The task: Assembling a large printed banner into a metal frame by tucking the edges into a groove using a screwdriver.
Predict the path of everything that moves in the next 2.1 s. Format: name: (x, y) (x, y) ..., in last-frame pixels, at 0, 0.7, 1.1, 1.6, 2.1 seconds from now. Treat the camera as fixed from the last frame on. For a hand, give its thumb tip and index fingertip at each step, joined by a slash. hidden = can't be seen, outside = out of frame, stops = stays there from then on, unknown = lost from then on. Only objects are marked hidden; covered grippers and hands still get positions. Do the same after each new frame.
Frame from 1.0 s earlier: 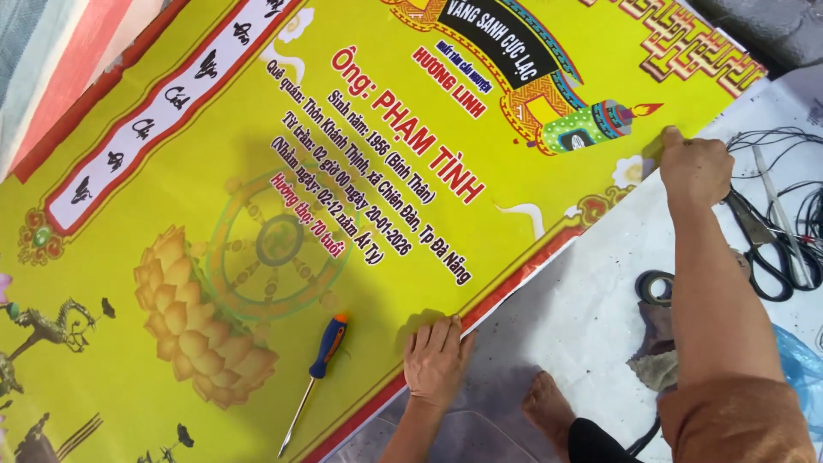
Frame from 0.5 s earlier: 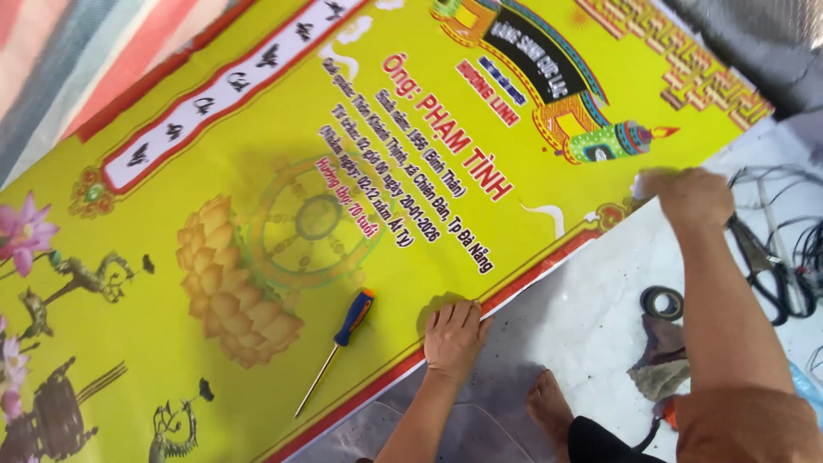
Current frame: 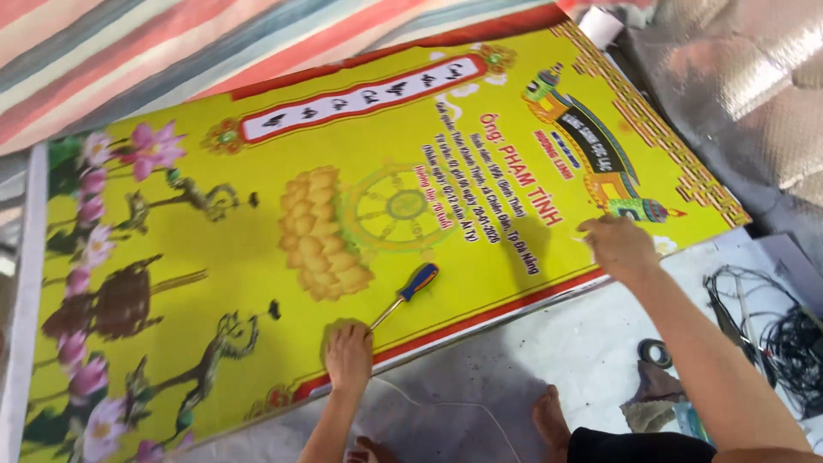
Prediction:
blue and orange handled screwdriver: (401, 298) (426, 329) (452, 279) (436, 282) (436, 270)
left hand: (371, 337)/(365, 329) (351, 328)/(356, 321) (390, 348)/(388, 314) (363, 348)/(364, 324) (365, 347)/(363, 321)
right hand: (591, 241)/(582, 234) (435, 352)/(428, 333) (463, 306)/(466, 288) (464, 279)/(443, 270) (461, 268)/(444, 253)

